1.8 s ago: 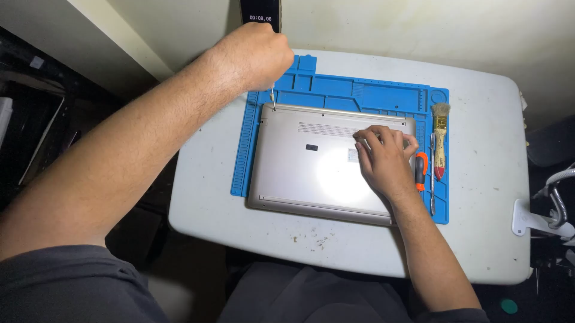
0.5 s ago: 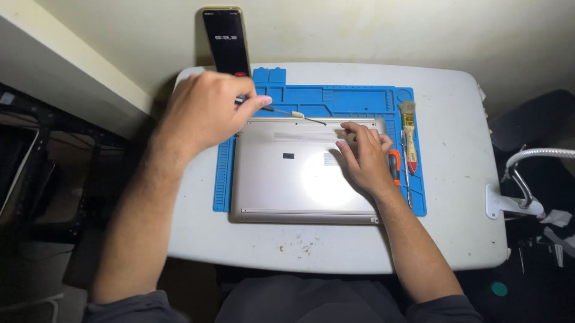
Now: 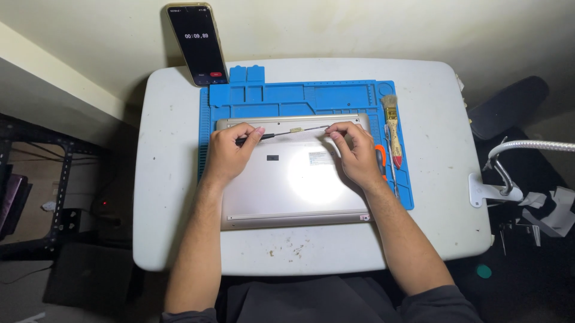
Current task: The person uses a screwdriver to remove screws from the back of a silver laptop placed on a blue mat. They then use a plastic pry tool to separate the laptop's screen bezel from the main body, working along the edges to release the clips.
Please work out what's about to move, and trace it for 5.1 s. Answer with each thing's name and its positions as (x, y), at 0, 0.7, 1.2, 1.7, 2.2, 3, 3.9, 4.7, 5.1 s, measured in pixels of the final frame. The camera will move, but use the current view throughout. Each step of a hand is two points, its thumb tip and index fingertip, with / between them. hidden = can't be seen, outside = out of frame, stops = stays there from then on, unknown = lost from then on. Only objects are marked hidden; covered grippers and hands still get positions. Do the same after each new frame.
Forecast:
thin precision screwdriver with black and blue handle: (272, 135) (280, 145) (283, 152) (241, 112) (255, 103) (277, 111) (279, 107) (278, 109) (280, 112)
left hand: (260, 128)/(258, 143) (276, 141)/(273, 145) (281, 147)/(277, 151) (239, 113)/(226, 109) (253, 101)/(246, 101) (267, 82)/(265, 97) (277, 75)/(288, 83) (277, 74)/(275, 90) (276, 78)/(279, 94)
right hand: (332, 132)/(327, 130) (314, 147)/(316, 148) (310, 152)/(311, 149) (310, 152)/(316, 137) stops

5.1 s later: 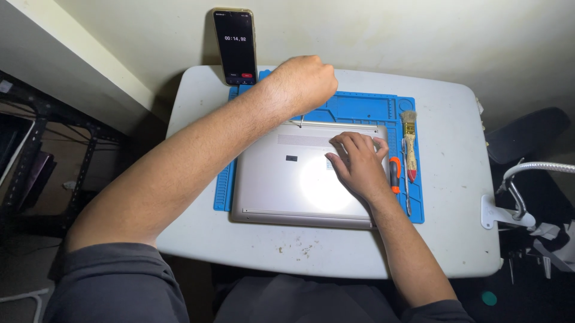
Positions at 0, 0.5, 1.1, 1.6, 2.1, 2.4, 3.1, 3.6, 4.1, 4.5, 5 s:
thin precision screwdriver with black and blue handle: (303, 115) (301, 112) (303, 110) (301, 111) (295, 104) (296, 104) (297, 147) (300, 151) (304, 132) (355, 107) (378, 111)
left hand: (303, 83)/(304, 98) (298, 83)/(297, 96) (305, 82)/(302, 91) (293, 81)/(293, 94) (299, 95)/(284, 92) (291, 98)/(279, 106) (292, 137)/(285, 157) (296, 140)/(286, 161) (301, 130)/(293, 135) (353, 104)/(347, 103) (372, 89)/(372, 101)
right hand: (329, 155)/(333, 143) (328, 155)/(332, 144) (330, 155)/(333, 140) (328, 155)/(332, 144) (328, 155)/(333, 142) (337, 146)/(346, 128) (341, 145)/(341, 142) (330, 152)/(329, 146) (377, 132)/(378, 127) (384, 136)/(372, 129) (392, 135)/(376, 128)

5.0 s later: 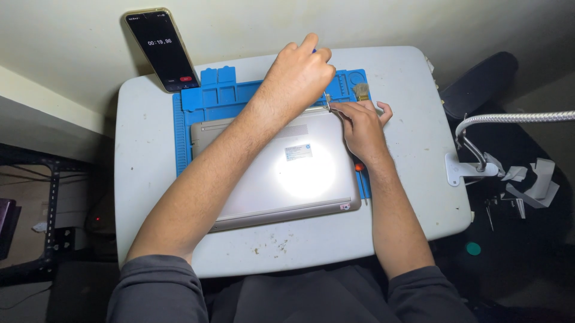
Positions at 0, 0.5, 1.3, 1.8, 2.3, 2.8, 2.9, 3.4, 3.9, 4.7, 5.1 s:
thin precision screwdriver with black and blue handle: (324, 92) (333, 99) (334, 100) (334, 103) (334, 103) (332, 105) (332, 106) (331, 107) (331, 97) (321, 88) (325, 92)
left hand: (313, 69)/(317, 82) (334, 64)/(331, 81) (335, 65)/(340, 76) (340, 69)/(341, 80) (344, 67)/(345, 77) (343, 66)/(343, 77) (340, 66)/(345, 75) (340, 67)/(346, 76) (333, 58)/(334, 73) (319, 82)/(317, 76) (317, 66)/(324, 76)
right hand: (347, 113)/(329, 108) (341, 112)/(330, 111) (339, 113)/(332, 104) (339, 116)/(337, 103) (337, 117)/(338, 108) (339, 118)/(337, 107) (338, 117)/(337, 107) (339, 117)/(336, 109) (338, 118)/(336, 104) stops

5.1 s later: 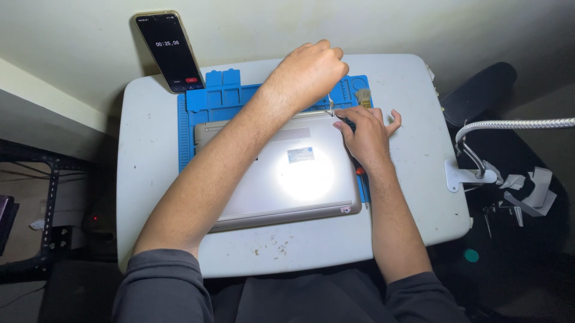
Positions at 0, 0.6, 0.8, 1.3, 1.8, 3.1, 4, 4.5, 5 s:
thin precision screwdriver with black and blue handle: (329, 95) (336, 110) (337, 108) (340, 101) (295, 85) (262, 142) (155, 229) (153, 264) (156, 263)
left hand: (322, 70)/(328, 80) (358, 64)/(353, 77) (358, 67)/(362, 78) (354, 56)/(354, 71) (296, 70)/(262, 86) (253, 129)/(252, 153) (152, 232)/(146, 231) (137, 268)/(148, 273) (142, 268)/(151, 271)
right hand: (337, 122)/(335, 117) (337, 122)/(335, 119) (338, 123)/(336, 120) (337, 123)/(335, 118) (329, 124)/(336, 107) (292, 140)/(289, 136) (286, 155)/(286, 130) stops

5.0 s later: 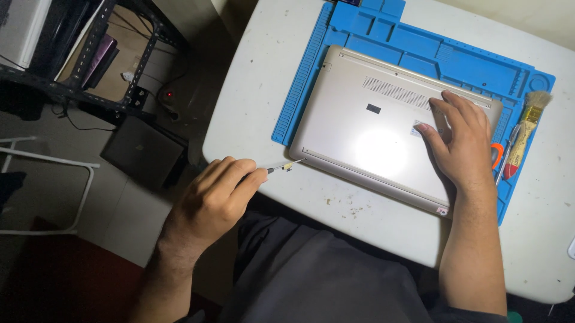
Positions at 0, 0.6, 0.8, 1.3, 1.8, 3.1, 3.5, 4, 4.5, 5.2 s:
thin precision screwdriver with black and blue handle: (269, 170) (273, 178) (284, 186) (294, 192) (293, 188) (291, 181) (293, 180) (293, 179) (293, 179) (298, 177)
left hand: (253, 168)/(263, 176) (260, 176)/(266, 187) (273, 189)/(278, 199) (271, 201)/(275, 229) (282, 192)/(278, 223) (299, 187)/(273, 209) (306, 181)/(277, 210) (306, 181)/(274, 210) (298, 179)/(275, 211) (279, 182)/(285, 209)

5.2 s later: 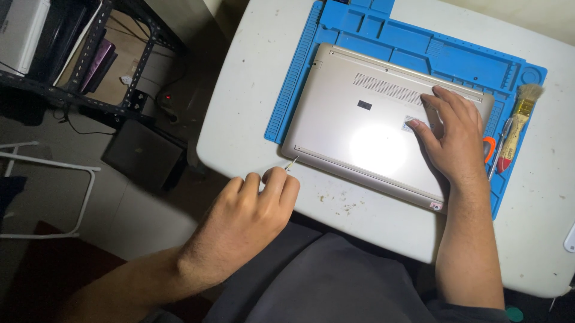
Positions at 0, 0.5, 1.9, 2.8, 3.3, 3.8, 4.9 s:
thin precision screwdriver with black and blue handle: (283, 170) (282, 170) (316, 151) (335, 145) (346, 142) (393, 158) (465, 266)
left hand: (264, 175)/(270, 202) (268, 170)/(270, 204) (309, 148)/(292, 158) (328, 138)/(315, 158) (340, 133)/(327, 152) (385, 168)/(383, 163) (497, 298)/(486, 298)
right hand: (411, 122)/(424, 97) (411, 122)/(424, 97) (394, 151)/(399, 128) (378, 143)/(378, 144) (381, 142)/(385, 137) (423, 154)/(418, 152) (451, 229)/(448, 225)

